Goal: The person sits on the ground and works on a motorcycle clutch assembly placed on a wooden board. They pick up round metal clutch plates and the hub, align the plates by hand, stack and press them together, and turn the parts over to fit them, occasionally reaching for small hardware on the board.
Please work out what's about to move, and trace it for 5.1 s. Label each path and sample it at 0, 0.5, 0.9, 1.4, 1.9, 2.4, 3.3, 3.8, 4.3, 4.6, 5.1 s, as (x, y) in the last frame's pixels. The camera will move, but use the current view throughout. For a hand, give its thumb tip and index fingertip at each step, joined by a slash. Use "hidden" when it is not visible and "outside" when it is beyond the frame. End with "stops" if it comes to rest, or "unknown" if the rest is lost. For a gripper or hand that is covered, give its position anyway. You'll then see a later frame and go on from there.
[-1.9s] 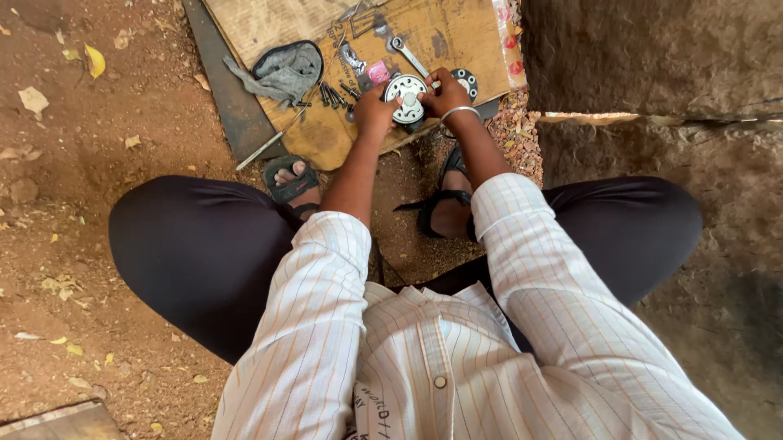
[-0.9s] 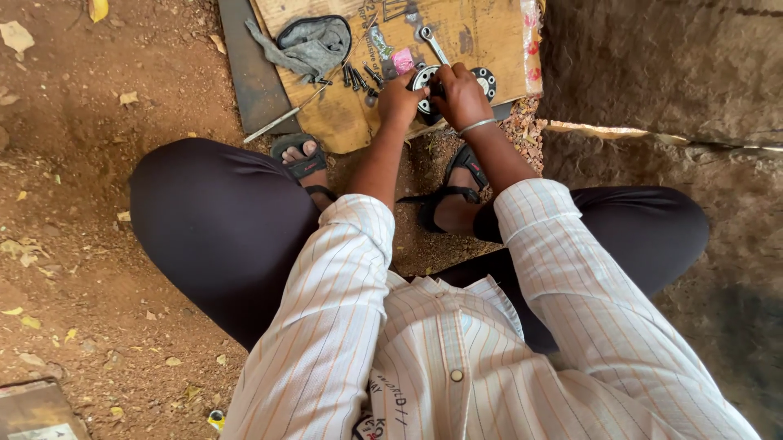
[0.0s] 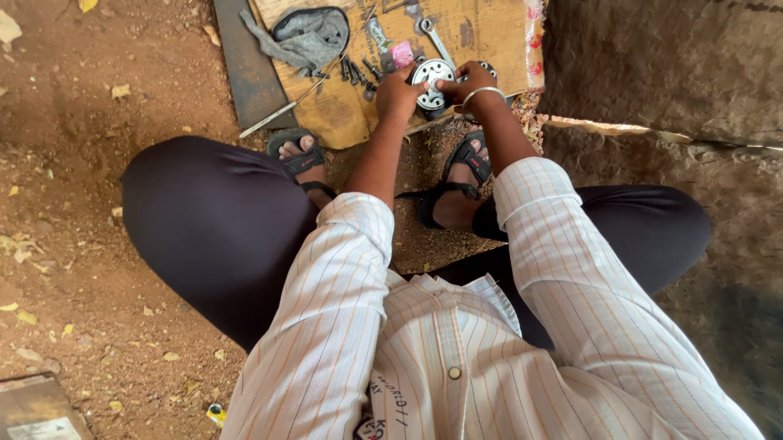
silver ring plate with holes and lobed centre: (433, 83) (427, 86) (429, 86) (424, 87) (425, 86) (425, 85) (425, 85) (424, 86) (425, 90) (421, 91) (415, 91)
dark cylindrical hub with silver face: (432, 99) (427, 101) (428, 102) (423, 102) (423, 100) (424, 100) (424, 99) (423, 101) (423, 103) (420, 105) (416, 106)
left hand: (430, 83)/(412, 60) (428, 88)/(409, 62) (424, 91)/(410, 58) (411, 87)/(413, 65) (412, 81)/(418, 62) (412, 79)/(420, 63) (413, 70)/(423, 47) (416, 67)/(422, 43) (416, 77)/(398, 65) (421, 98)/(397, 85) (416, 99)/(399, 86)
right hand: (435, 84)/(455, 80) (430, 88)/(444, 73) (431, 88)/(445, 66) (427, 89)/(440, 62) (425, 89)/(444, 65) (424, 87)/(448, 72) (425, 88)/(450, 80) (424, 88)/(451, 85) (431, 84)/(451, 90) (426, 85)/(447, 92) (419, 87)/(442, 92)

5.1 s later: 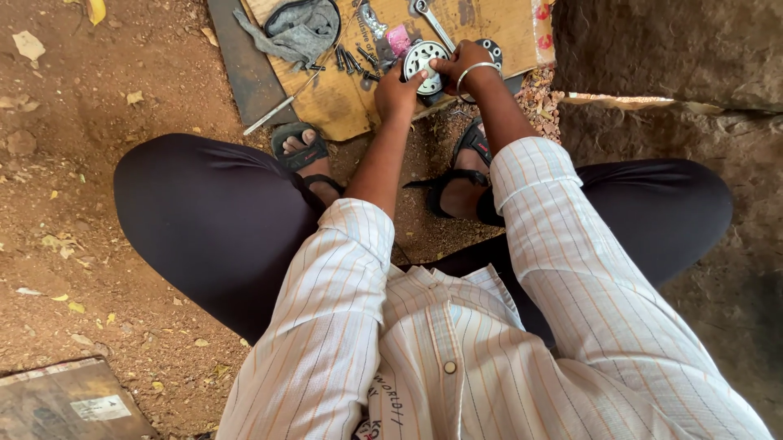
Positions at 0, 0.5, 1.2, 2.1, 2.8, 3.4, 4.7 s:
dark cylindrical hub with silver face: (427, 83) (428, 82) (429, 76) (421, 65) stops
left hand: (427, 75)/(409, 63) (427, 69)/(408, 36) (431, 59)/(415, 21) unknown
right hand: (429, 62)/(454, 65) (434, 61)/(455, 67) (437, 59)/(450, 80) (435, 58)/(460, 33) (436, 67)/(449, 28) (427, 91)/(436, 26) (427, 76)/(444, 24)

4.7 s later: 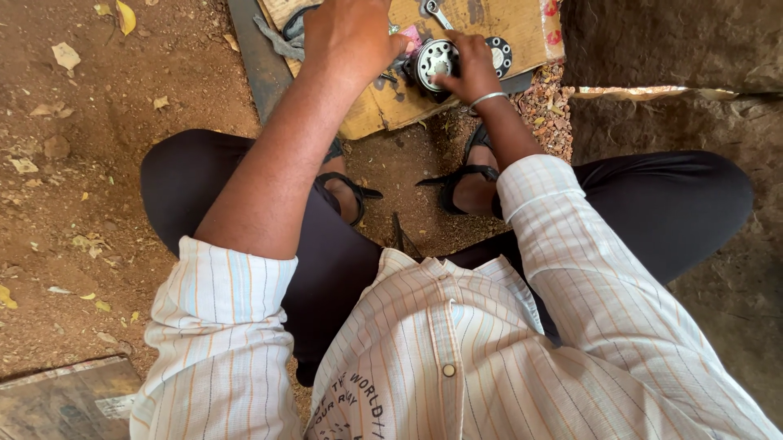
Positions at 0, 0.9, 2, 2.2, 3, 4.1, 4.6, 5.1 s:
left hand: (407, 40)/(384, 2) (419, 41)/(408, 18) (403, 77)/(381, 29) (404, 79)/(382, 32) (406, 81)/(384, 35) (406, 83)/(386, 35) (393, 84)/(375, 38) (395, 101)/(394, 44)
right hand: (432, 81)/(447, 31) (436, 98)/(442, 62) (423, 100)/(440, 39) (422, 99)/(440, 38) (419, 98)/(438, 37) (419, 98)/(436, 38) (419, 99)/(438, 41) (426, 115)/(455, 48)

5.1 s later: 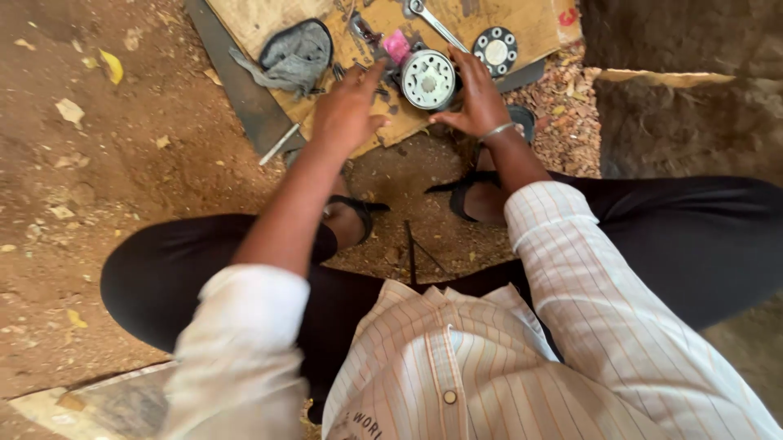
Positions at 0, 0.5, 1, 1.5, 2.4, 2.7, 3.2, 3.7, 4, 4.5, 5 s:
silver ring plate with holes and lobed centre: (428, 79) (424, 91) stops
dark cylindrical hub with silver face: (425, 83) (426, 95) stops
left hand: (388, 123)/(378, 61) (422, 127)/(417, 56) (423, 124)/(414, 59) (422, 127)/(414, 60) (423, 129)/(411, 61) (422, 131)/(410, 63) (422, 132)/(412, 67) stops
right hand: (428, 123)/(451, 45) (425, 126)/(438, 60) (422, 127)/(435, 61) (424, 128)/(435, 64) stops

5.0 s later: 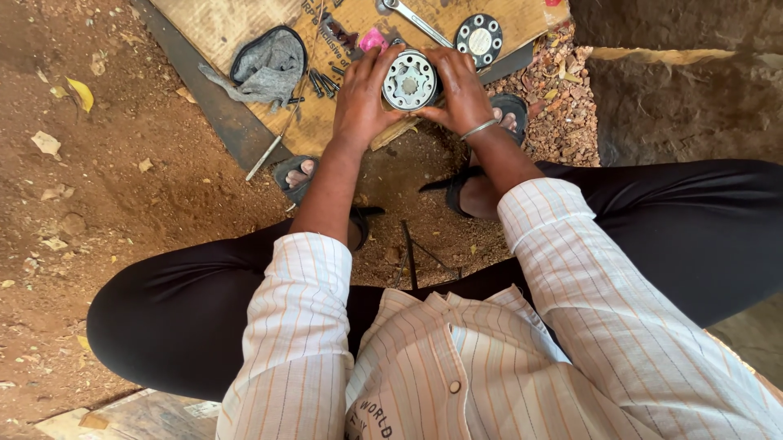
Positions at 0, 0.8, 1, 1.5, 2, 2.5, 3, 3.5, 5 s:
silver ring plate with holes and lobed centre: (409, 81) (408, 83) (409, 84) (409, 82) (410, 80) (411, 80) (416, 68) (416, 47) (434, 169)
dark cylindrical hub with silver face: (412, 84) (412, 87) (412, 87) (413, 86) (413, 84) (414, 84) (416, 72) (401, 53) (414, 30)
left hand: (407, 119)/(397, 46) (406, 119)/(400, 47) (407, 119)/(400, 48) (406, 119)/(400, 46) (408, 118)/(400, 42) (407, 118)/(402, 45) (401, 113)/(400, 28) (328, 125)/(269, 59) (384, 97)/(376, 77)
right hand: (418, 115)/(424, 49) (416, 118)/(428, 53) (417, 118)/(427, 53) (416, 117)/(426, 53) (420, 115)/(427, 51) (420, 115)/(427, 50) (424, 102)/(436, 33) (406, 89)/(423, 8) (468, 165)/(406, 132)

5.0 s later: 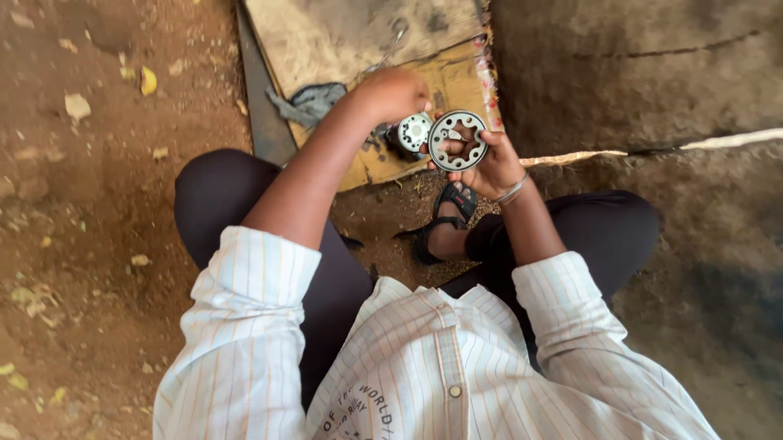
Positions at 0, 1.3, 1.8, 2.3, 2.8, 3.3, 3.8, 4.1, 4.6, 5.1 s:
silver ring plate with holes and lobed centre: (458, 141) (446, 150) (442, 149) (453, 135) (425, 125) (422, 123) (422, 122) (423, 123) (422, 123) (412, 129)
left hand: (426, 107)/(419, 101) (424, 137)/(428, 146) (425, 138)/(426, 145) (380, 24)/(369, 27) (409, 53)/(388, 44) (414, 68)/(396, 43) (417, 70)/(396, 48) (415, 72)/(394, 50) (414, 81)/(391, 48) (411, 87)/(393, 59)
right hand: (486, 127)/(442, 120) (433, 184)/(465, 122) (433, 174)/(463, 121) (441, 155)/(466, 113) (417, 145)/(432, 102) (417, 146)/(427, 99) (419, 146)/(424, 97) (418, 146)/(428, 100) (417, 148)/(422, 100) (417, 151)/(420, 102)

